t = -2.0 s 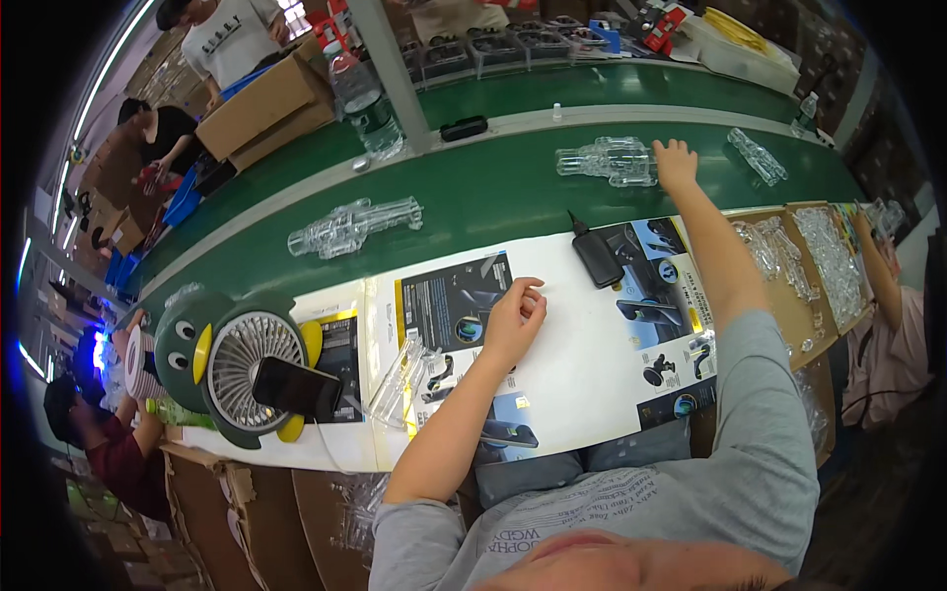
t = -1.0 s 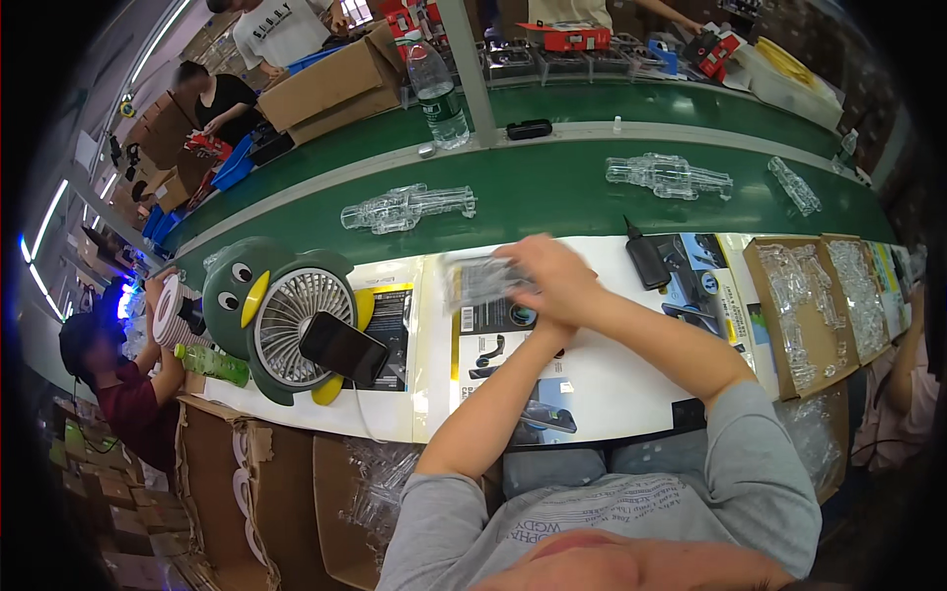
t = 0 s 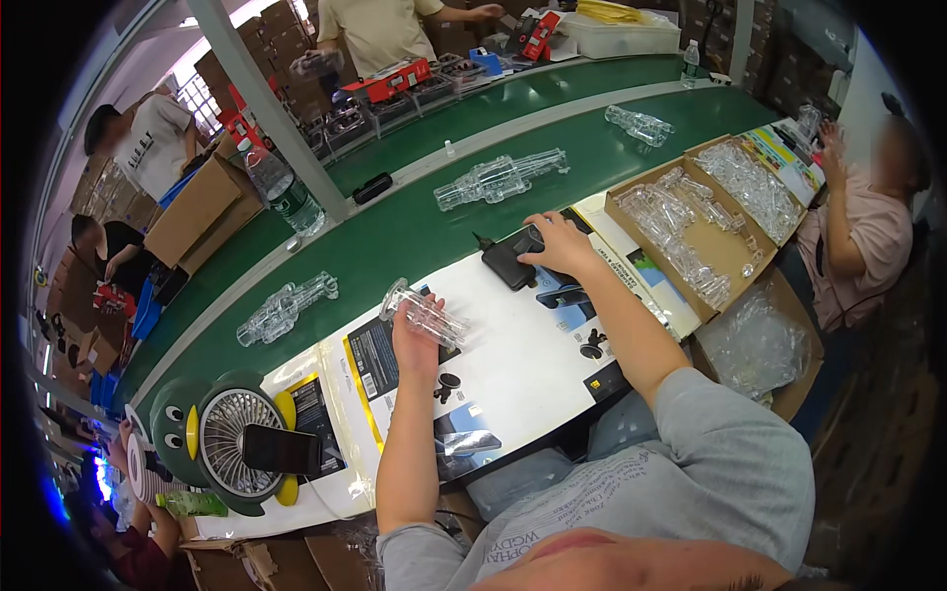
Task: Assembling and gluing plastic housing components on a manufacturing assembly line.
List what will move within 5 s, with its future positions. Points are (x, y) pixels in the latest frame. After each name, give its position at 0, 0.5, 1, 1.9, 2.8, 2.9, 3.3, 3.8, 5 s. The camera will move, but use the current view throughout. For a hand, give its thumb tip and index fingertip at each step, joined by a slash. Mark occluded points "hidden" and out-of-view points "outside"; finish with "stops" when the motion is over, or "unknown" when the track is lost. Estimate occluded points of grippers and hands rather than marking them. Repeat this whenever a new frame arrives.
black glue bottle: (507, 263) (497, 260) (507, 236) hidden (572, 268) (575, 269) (569, 271) stops
right hand: (525, 258)/(533, 223) (502, 288)/(499, 242) (516, 236)/(514, 229) (537, 183)/(524, 180) (572, 257)/(558, 247) (572, 259)/(559, 249) (571, 258)/(558, 248) (575, 257)/(560, 247) (572, 248)/(560, 240)

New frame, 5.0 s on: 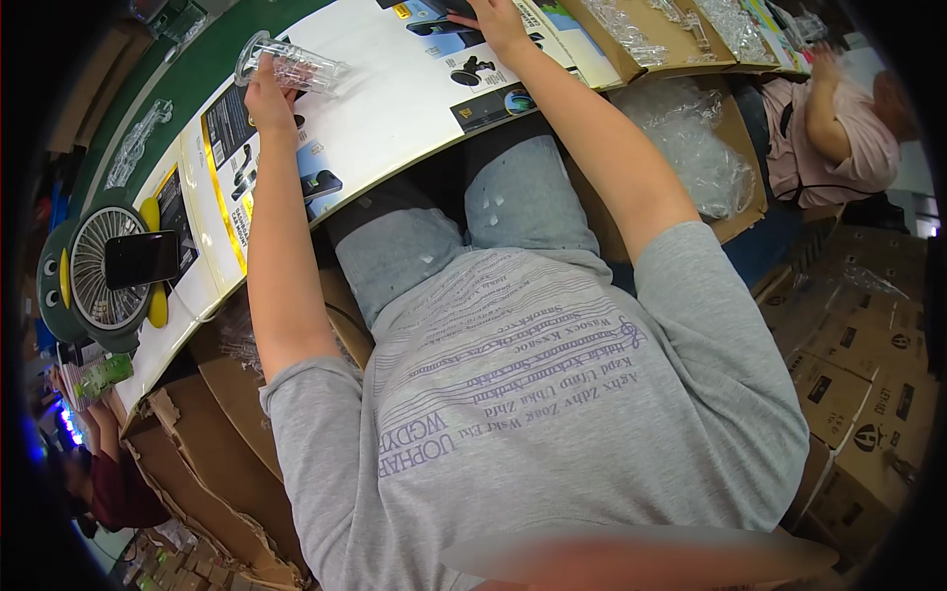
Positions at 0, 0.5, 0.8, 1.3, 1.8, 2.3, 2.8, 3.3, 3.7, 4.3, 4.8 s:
clear plastic leg piece with round rim: (289, 66) (273, 79) (272, 76) (280, 72) (288, 74) (282, 76) (284, 68) (277, 57) (267, 61) (266, 64) (257, 65)
black glue bottle: (451, 6) outside outside outside outside outside outside outside outside outside outside
left hand: (265, 57)/(278, 58) (247, 70)/(265, 65) (246, 68)/(263, 63) (253, 63)/(271, 59) (259, 68)/(276, 64) (255, 69)/(270, 62) (271, 52)/(272, 46) (295, 58)/(270, 42) (279, 64)/(257, 45) (275, 67)/(253, 52) (267, 69)/(246, 56)

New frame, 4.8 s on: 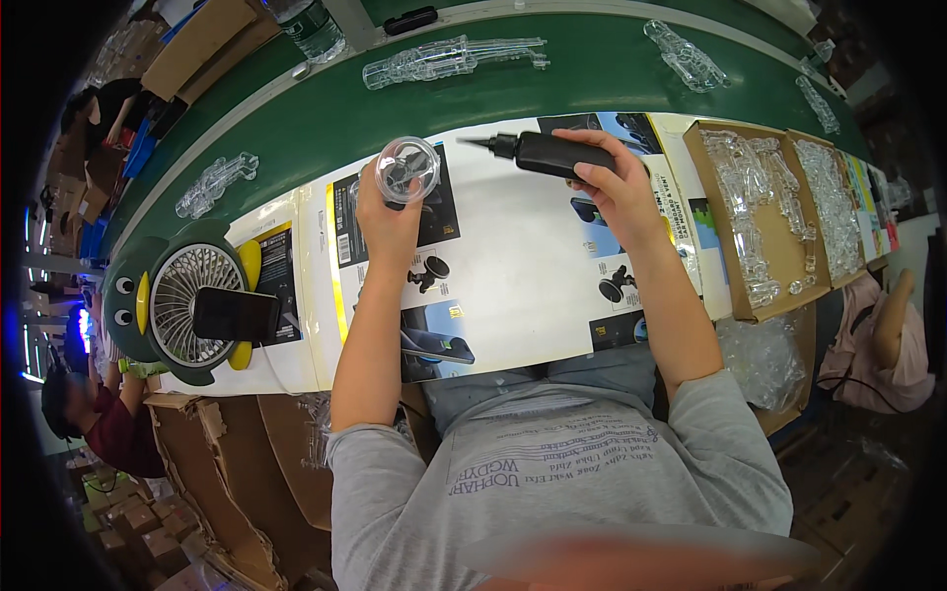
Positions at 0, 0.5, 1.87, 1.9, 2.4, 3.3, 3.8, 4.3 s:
black glue bottle: (558, 157) (551, 166) (549, 185) (550, 185) (552, 183) (554, 183) (559, 177) (561, 173)
right hand: (581, 164)/(571, 139) (552, 185)/(572, 135) (544, 199)/(560, 167) (544, 199)/(560, 167) (547, 195)/(563, 165) (548, 195)/(564, 165) (554, 189)/(570, 161) (555, 185)/(571, 157)

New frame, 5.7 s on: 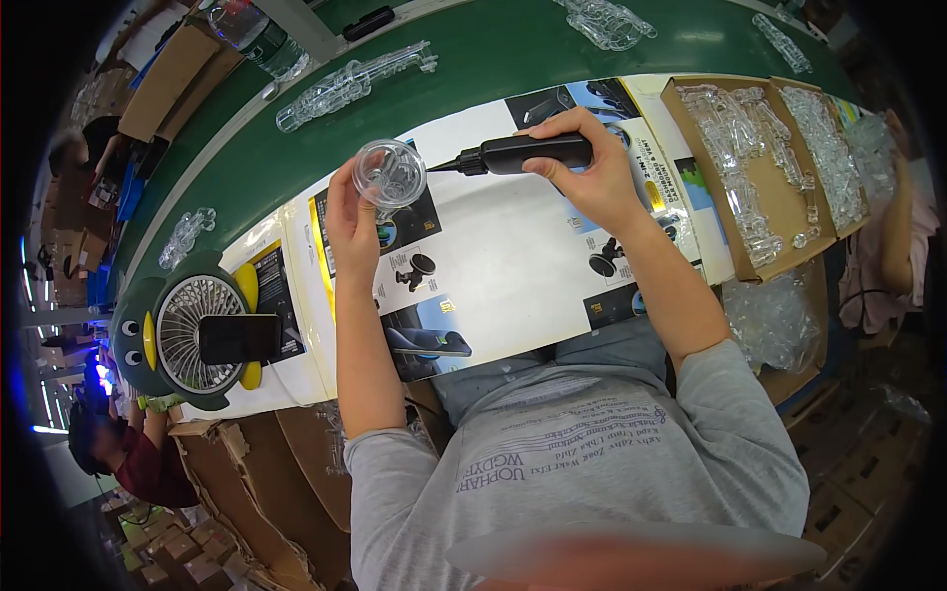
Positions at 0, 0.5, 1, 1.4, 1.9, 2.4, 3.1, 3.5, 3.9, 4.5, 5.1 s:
clear plastic leg piece with round rim: (389, 176) (393, 172) (393, 177) (413, 199) (424, 197) (426, 207) (426, 210) (427, 210) (425, 215) (426, 215) (428, 206)
black glue bottle: (528, 154) (525, 165) (553, 117) (547, 64) (523, 66) (512, 98) (512, 97) (515, 94) (518, 94) (523, 94) (534, 84)
left hand: (376, 184)/(366, 158) (379, 183)/(364, 159) (381, 184)/(370, 156) (369, 185)/(404, 156) (463, 217)/(418, 170) (473, 227)/(420, 178) (474, 229)/(418, 174) (473, 230)/(410, 171) (458, 241)/(416, 179) (464, 225)/(413, 183) (454, 223)/(410, 180)
right hand: (526, 168)/(538, 137) (523, 180)/(530, 147) (551, 126)/(572, 96) (563, 41)/(562, 33) outside/(510, 13) outside/(496, 39) stops

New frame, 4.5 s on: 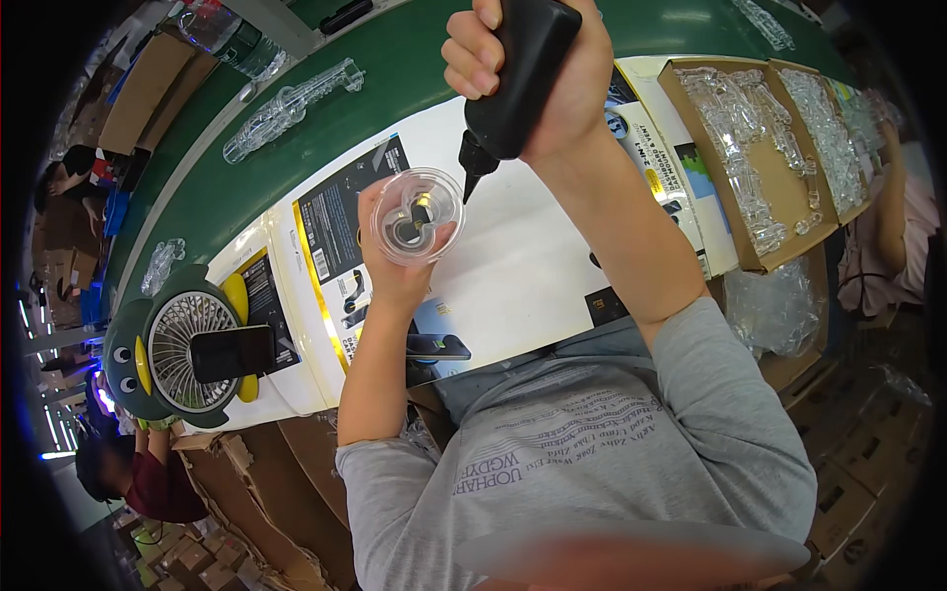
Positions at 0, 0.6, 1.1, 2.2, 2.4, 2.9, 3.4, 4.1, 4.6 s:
clear plastic leg piece with round rim: (416, 216) (418, 206) (418, 201) (389, 191) (356, 191) (307, 194) (386, 116) outside (479, 174)
black glue bottle: (518, 83) (538, 70) (540, 67) (530, 54) (452, 30) (408, 162) stops
clear plastic torso housing with arms: outside outside outside outside outside outside outside (479, 13) (459, 102)
left hand: (457, 223)/(400, 182) (446, 222)/(397, 179) (419, 215)/(392, 173) (379, 200)/(374, 164) (329, 191)/(326, 164) (282, 199)/(277, 183) (369, 175)/(340, 147) (350, 163)/(355, 153) (374, 172)/(390, 146)
right hand: outside/(502, 16) outside/(516, 5) outside/(518, 4) outside (414, 37)/(432, 36) (443, 164)/(401, 159) (400, 158)/(398, 116) outside (473, 192)/(459, 152)

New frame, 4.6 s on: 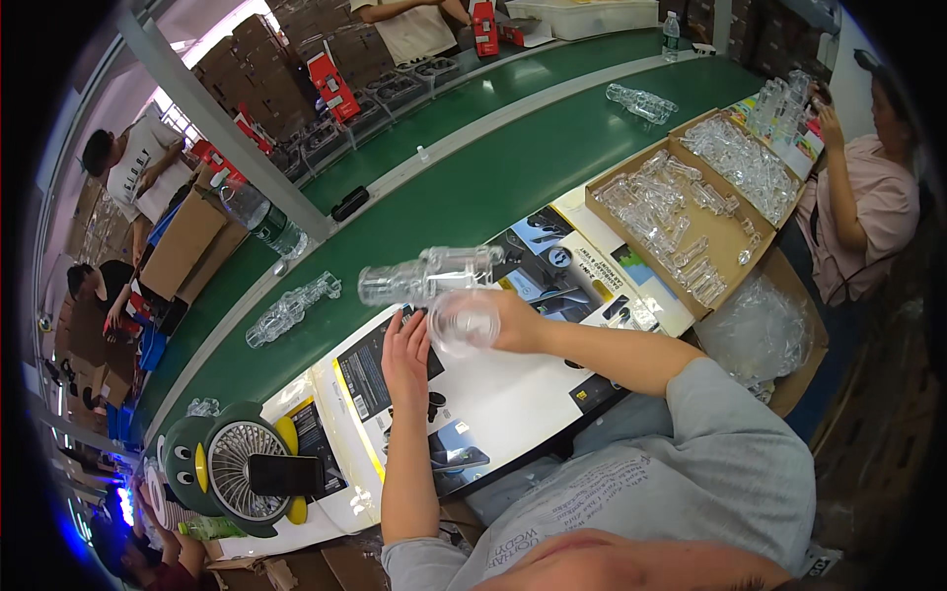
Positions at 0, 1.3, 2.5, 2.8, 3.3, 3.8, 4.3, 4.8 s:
clear plastic leg piece with round rim: (466, 322) (457, 323) (462, 331) (462, 331) (472, 332) (478, 353) (487, 354) (486, 351)
clear plastic torso housing with arms: (432, 276) (359, 349) (372, 352) (370, 353) (383, 350) (374, 296) (390, 290) (383, 282)
left hand: (393, 333)/(402, 313) (317, 360)/(330, 330) (336, 369)/(339, 326) (336, 371)/(338, 327) (351, 365)/(346, 322) (341, 266)/(327, 242) (353, 253)/(340, 240) (352, 253)/(342, 237)
right hand: (465, 335)/(449, 309) (470, 347)/(458, 302) (474, 350)/(454, 310) (475, 352)/(453, 312) (479, 348)/(455, 306) (472, 377)/(447, 334) (474, 370)/(451, 344) (482, 373)/(446, 331)

